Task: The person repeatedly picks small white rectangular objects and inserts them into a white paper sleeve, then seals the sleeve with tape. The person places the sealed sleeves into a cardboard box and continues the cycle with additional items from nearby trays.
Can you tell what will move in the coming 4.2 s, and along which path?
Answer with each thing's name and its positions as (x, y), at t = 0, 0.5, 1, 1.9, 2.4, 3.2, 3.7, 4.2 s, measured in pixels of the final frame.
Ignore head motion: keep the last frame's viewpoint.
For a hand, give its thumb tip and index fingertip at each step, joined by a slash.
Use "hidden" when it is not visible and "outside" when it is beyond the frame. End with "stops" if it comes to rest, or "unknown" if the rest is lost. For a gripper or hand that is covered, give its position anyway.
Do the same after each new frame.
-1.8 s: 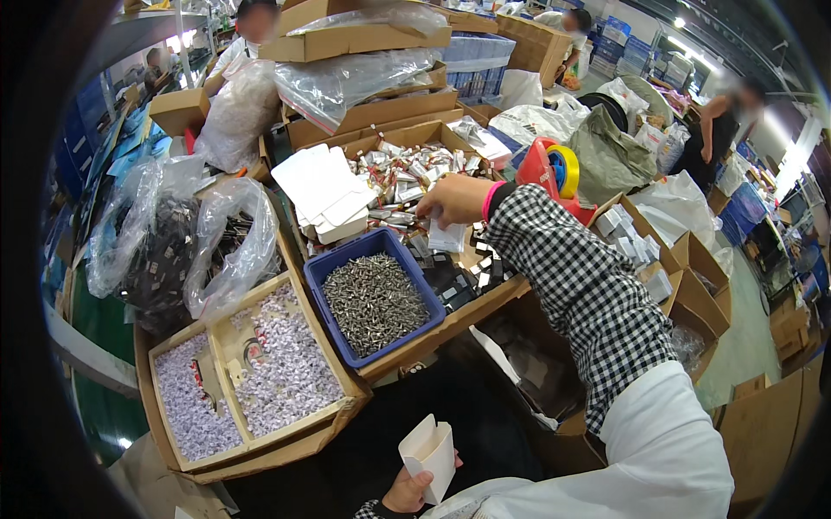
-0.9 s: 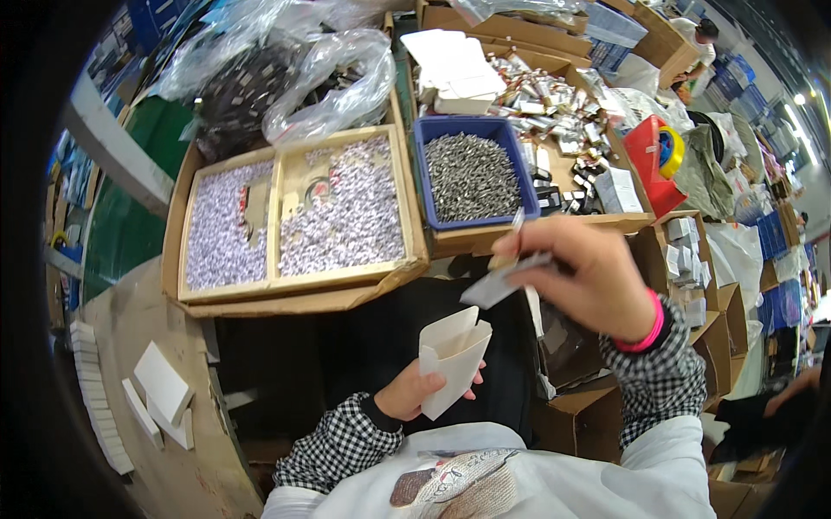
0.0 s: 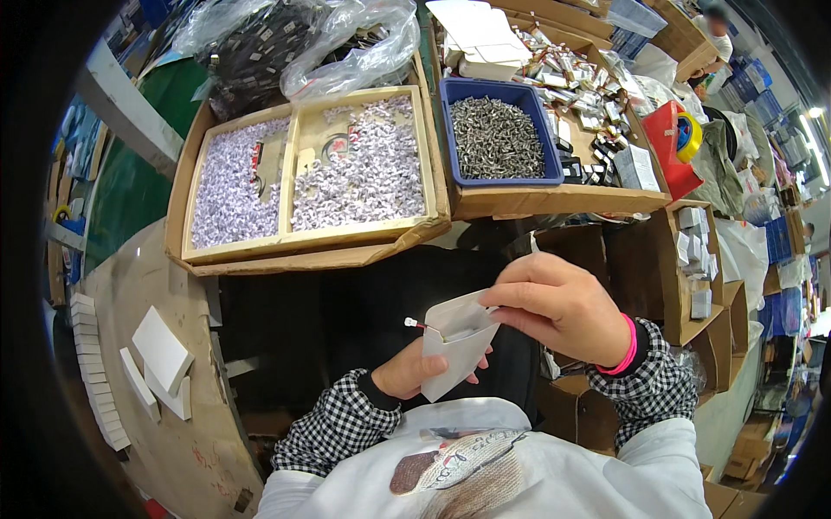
white paper sleeve box: (457, 346) (453, 376) (464, 360) (451, 367) (453, 371) (461, 379) (478, 367) (476, 366)
left hand: (445, 358)/(485, 332) (480, 373)/(495, 358) (436, 359)/(489, 350) (440, 376)/(424, 340) (439, 378)/(438, 359) (452, 380)/(459, 360) (496, 400)/(464, 328) (492, 391)/(460, 325)
right hand: (500, 321)/(496, 299) (471, 344)/(460, 327) (482, 339)/(482, 321) (478, 357)/(479, 331) (479, 365)/(476, 351) (486, 370)/(480, 360) (490, 356)/(483, 335) (492, 354)/(482, 336)

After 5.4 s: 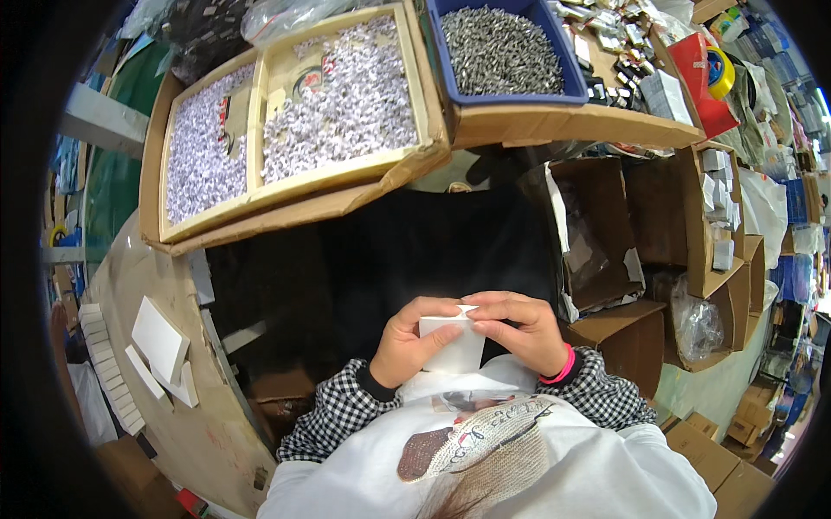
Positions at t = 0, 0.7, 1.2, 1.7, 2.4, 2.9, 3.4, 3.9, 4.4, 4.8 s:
white paper sleeve box: (453, 341) (455, 328) (456, 331) (455, 329) (472, 296) (459, 290) (463, 300) (455, 291) (442, 341) (443, 369)
left hand: (454, 334)/(455, 311) (449, 308)/(449, 296) (455, 309)/(457, 297) (451, 304)/(452, 291) (406, 280)/(408, 241) (472, 317)/(439, 245) (459, 320)/(451, 263) (451, 313)/(433, 258) (454, 376)/(467, 296) (463, 392)/(498, 339)
right hand: (477, 331)/(470, 314) (610, 63)/(599, 52) outside (564, 9)/(564, 13) (518, 277)/(498, 257) (481, 292)/(470, 271) (483, 302)/(473, 279) (482, 280)/(474, 260) (482, 329)/(455, 315) (475, 373)/(451, 357)

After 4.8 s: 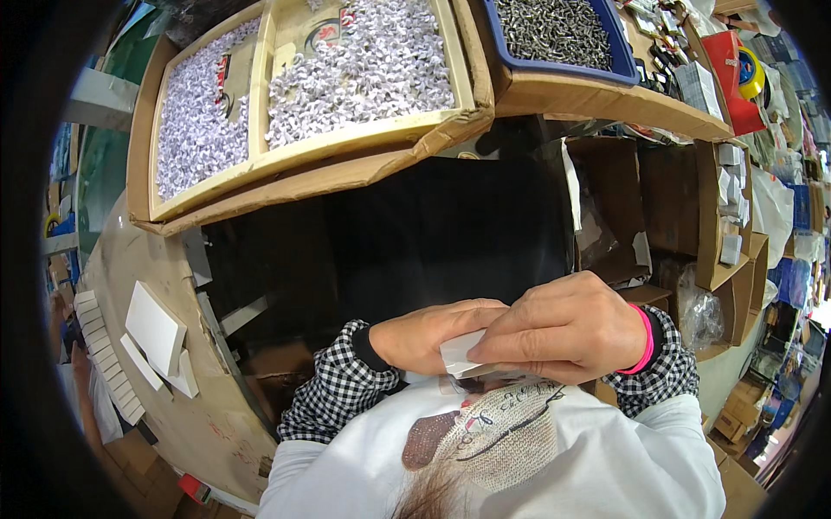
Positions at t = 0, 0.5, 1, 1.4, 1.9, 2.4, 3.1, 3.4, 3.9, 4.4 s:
white paper sleeve box: (466, 356) (454, 347) (465, 324) (447, 309) (436, 291) (421, 273) (411, 257) (406, 248) (422, 240) (426, 241)
small black USB adapter: hidden hidden hidden hidden hidden outside (371, 258) hidden hidden hidden
left hand: (482, 377)/(521, 322) (484, 365)/(511, 311) (468, 345)/(494, 293) (418, 366)/(475, 276) (393, 333)/(463, 260) (372, 322)/(450, 241) (380, 325)/(437, 217) (392, 306)/(425, 208) (401, 298)/(435, 215) (409, 294)/(437, 216)
right hand: (506, 363)/(483, 348) (485, 365)/(474, 348) (480, 185)/(458, 164) outside outside outside (405, 240)/(380, 212) (380, 251)/(363, 231) (265, 84)/(264, 78) (239, 58)/(250, 50)

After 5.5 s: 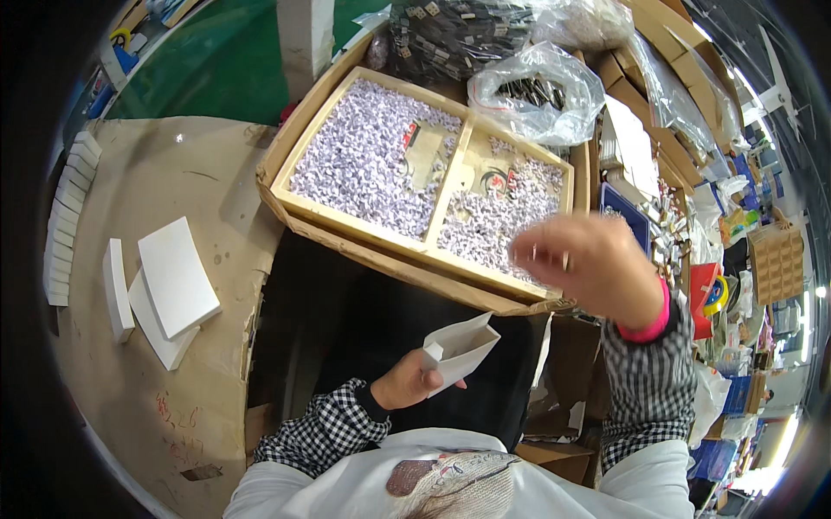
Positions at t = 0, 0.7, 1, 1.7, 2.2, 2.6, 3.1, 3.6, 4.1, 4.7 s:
white paper sleeve box: (460, 352) (492, 389) (495, 387) (496, 384) (500, 390) (497, 406) (489, 416) (505, 420) (519, 422) (506, 424)
left hand: (431, 376)/(471, 352) (476, 398)/(502, 369) (472, 396)/(495, 379) (475, 390)/(499, 372) (485, 391)/(507, 374) (477, 381)/(499, 385) (472, 411)/(481, 393) (498, 440)/(512, 379) (515, 446)/(520, 385) (500, 443)/(517, 389)
right hand: (522, 261)/(518, 249) (530, 392)/(538, 374) (617, 268)/(621, 258) (629, 255)/(630, 244) (548, 383)/(548, 374) (524, 404)/(531, 387) (518, 408)/(518, 391) (524, 422)/(524, 404) (541, 419)/(536, 397) (531, 415)/(525, 400)

